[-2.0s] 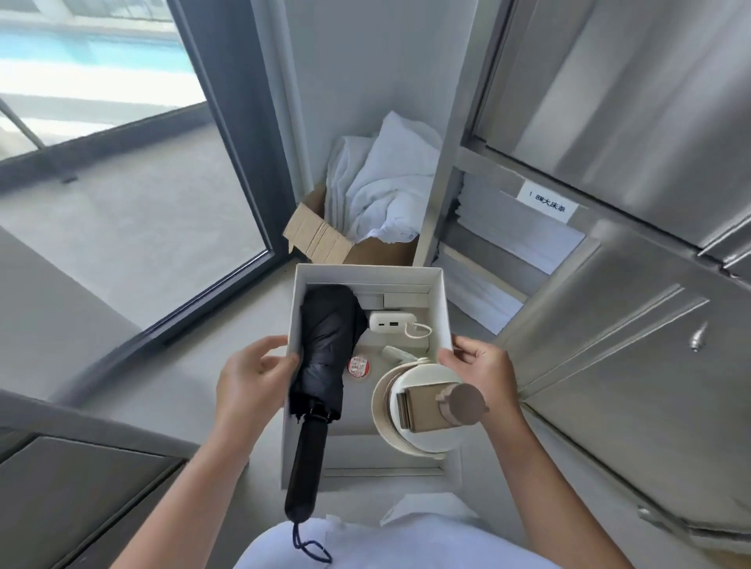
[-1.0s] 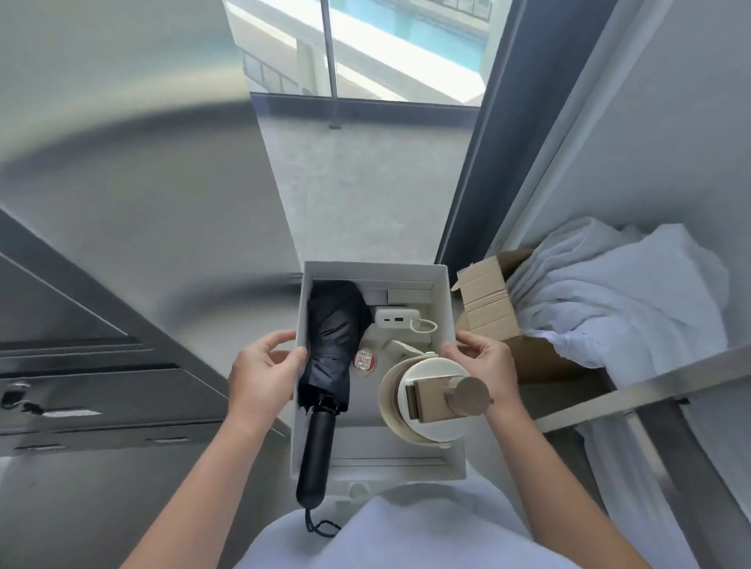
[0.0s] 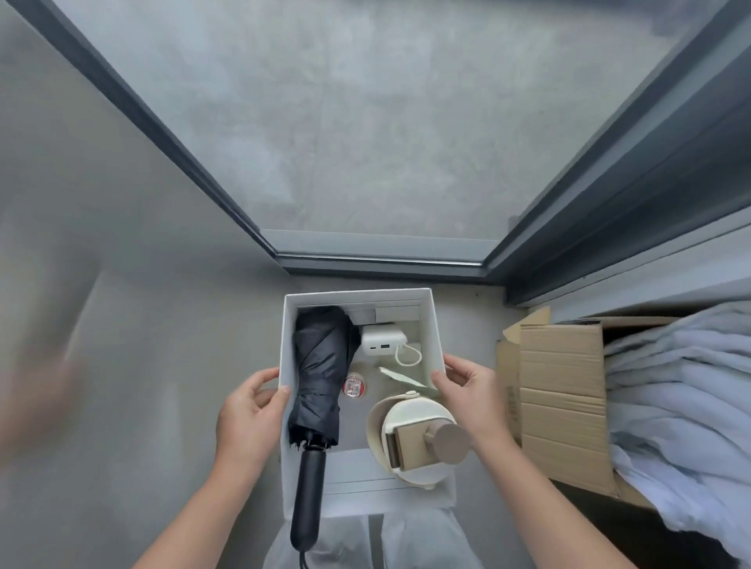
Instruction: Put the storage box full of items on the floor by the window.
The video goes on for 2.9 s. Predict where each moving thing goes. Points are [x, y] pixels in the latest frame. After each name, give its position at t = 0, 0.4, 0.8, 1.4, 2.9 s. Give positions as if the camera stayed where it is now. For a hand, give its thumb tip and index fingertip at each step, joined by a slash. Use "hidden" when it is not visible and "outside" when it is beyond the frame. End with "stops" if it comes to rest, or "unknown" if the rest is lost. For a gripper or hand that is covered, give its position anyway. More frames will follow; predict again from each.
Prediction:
white storage box full of items: [364, 399] [369, 359] [381, 360] [382, 351] [372, 317]
left hand: [287, 388]/[286, 373] [322, 351]/[322, 341] [344, 353]/[344, 345] [345, 347]/[343, 341] [333, 351]/[333, 350]
right hand: [433, 372]/[432, 356] [413, 350]/[415, 342] [414, 359]/[412, 353] [410, 349]/[406, 344] [396, 347]/[391, 339]

